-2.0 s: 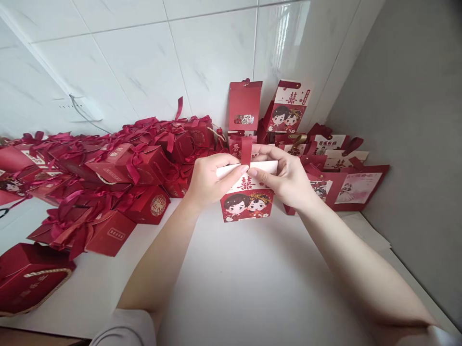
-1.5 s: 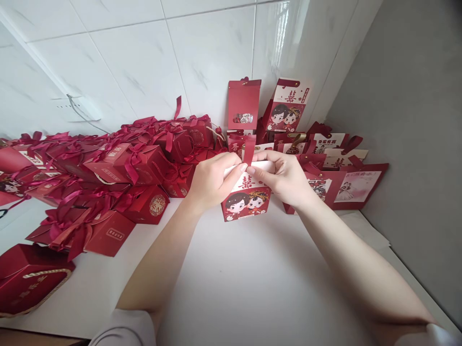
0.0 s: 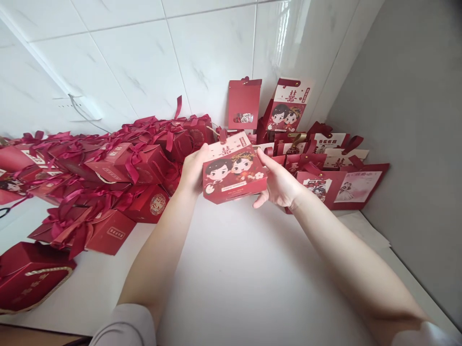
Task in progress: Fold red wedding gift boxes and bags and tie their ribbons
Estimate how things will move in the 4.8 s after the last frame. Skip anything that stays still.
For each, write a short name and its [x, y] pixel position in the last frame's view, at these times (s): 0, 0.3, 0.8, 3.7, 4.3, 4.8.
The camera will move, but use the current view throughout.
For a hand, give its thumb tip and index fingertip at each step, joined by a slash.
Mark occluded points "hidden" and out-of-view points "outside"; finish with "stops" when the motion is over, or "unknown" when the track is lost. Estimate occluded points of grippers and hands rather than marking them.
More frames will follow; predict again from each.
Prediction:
red and white gift box with cartoon couple and ribbon loop: [234, 171] [233, 169] [236, 176] [221, 189] stops
left hand: [212, 140]/[221, 149] [206, 137]/[212, 143] [233, 159]/[236, 161] [200, 178]/[216, 175] stops
right hand: [256, 150]/[234, 168] [246, 165]/[237, 170] [241, 175]/[249, 189] [236, 181]/[224, 182] unknown

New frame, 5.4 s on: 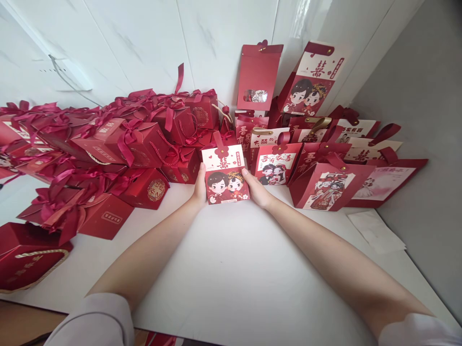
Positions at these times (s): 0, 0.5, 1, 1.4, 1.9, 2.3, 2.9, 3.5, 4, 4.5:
red and white gift box with cartoon couple and ribbon loop: [225, 176] [225, 176] [225, 175] [222, 170] [236, 177] [233, 174] [230, 173] [234, 172] stops
left hand: [203, 161]/[224, 160] [203, 161]/[224, 160] [203, 162]/[225, 161] [203, 163]/[218, 160] [224, 173]/[238, 176] [222, 173]/[239, 178] [225, 179]/[232, 180] [215, 171]/[239, 179] [221, 174]/[242, 179] [223, 181]/[244, 182]
right hand: [242, 168]/[229, 170] [242, 168]/[228, 170] [241, 168]/[228, 171] [244, 183]/[244, 155] [240, 175]/[242, 159] [227, 190]/[230, 172] [226, 190]/[223, 178] [237, 185]/[227, 175] [240, 185]/[239, 164] [243, 188]/[244, 161]

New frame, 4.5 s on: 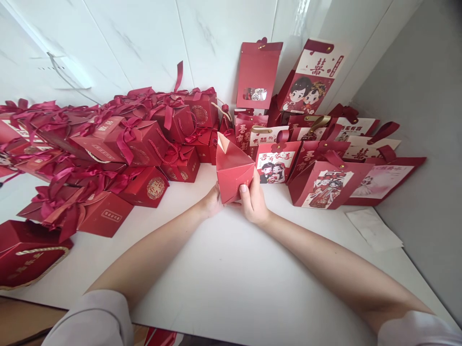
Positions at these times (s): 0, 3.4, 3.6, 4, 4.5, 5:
red and white gift box with cartoon couple and ribbon loop: [234, 170] [232, 171] [232, 171] [230, 170] [223, 169] [226, 176]
left hand: [222, 179]/[243, 180] [225, 172]/[230, 162] [224, 172]/[231, 162] [224, 172]/[229, 162] [214, 167]/[216, 165] [215, 168]/[217, 172]

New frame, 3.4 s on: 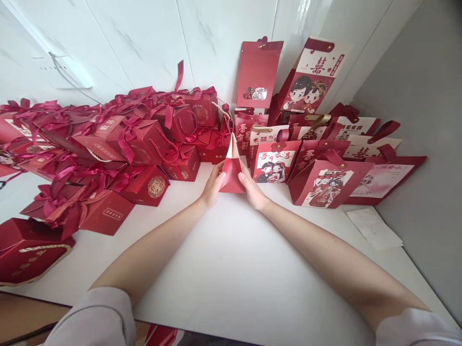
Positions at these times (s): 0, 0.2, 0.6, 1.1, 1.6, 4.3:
red and white gift box with cartoon couple and ribbon loop: [232, 170] [232, 170] [231, 170] [223, 168] [227, 175] [233, 182]
left hand: [225, 172]/[230, 161] [224, 171]/[231, 161] [224, 171]/[229, 162] [215, 166]/[217, 164] [216, 167]/[217, 171] [223, 173]/[224, 169]

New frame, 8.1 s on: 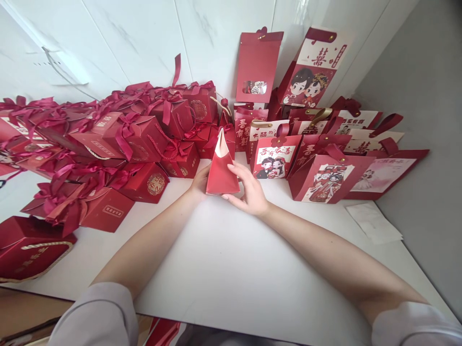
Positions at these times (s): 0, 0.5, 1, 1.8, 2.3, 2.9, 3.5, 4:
red and white gift box with cartoon couple and ribbon loop: [222, 167] [221, 167] [225, 166] [229, 164] [224, 172] [249, 183] [252, 196] [249, 197]
right hand: [223, 197]/[228, 166] [222, 198]/[227, 167] [225, 191]/[234, 169] [247, 162]/[250, 174] [253, 165]/[245, 180] [262, 165]/[289, 171] [267, 167]/[249, 158] [274, 169]/[274, 174]

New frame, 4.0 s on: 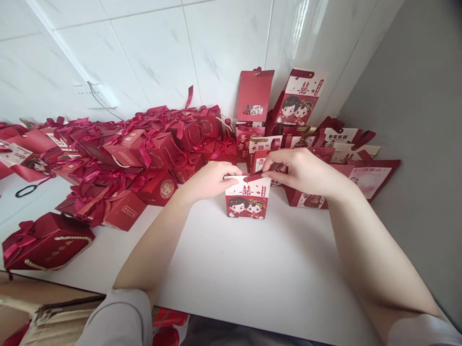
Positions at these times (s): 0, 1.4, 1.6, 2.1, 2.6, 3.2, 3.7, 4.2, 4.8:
left hand: [239, 179]/[246, 178] [238, 182]/[232, 186] [242, 184]/[230, 186] [241, 184]/[233, 188] [241, 185]/[232, 189] [243, 184]/[231, 188] [248, 178]/[244, 183] stops
right hand: [266, 173]/[266, 177] [256, 180]/[252, 182] [253, 180]/[255, 186] [250, 179]/[256, 184] [247, 178]/[254, 185] [246, 180]/[257, 185] [253, 184]/[255, 186] [252, 183]/[261, 185] [250, 179]/[262, 185]

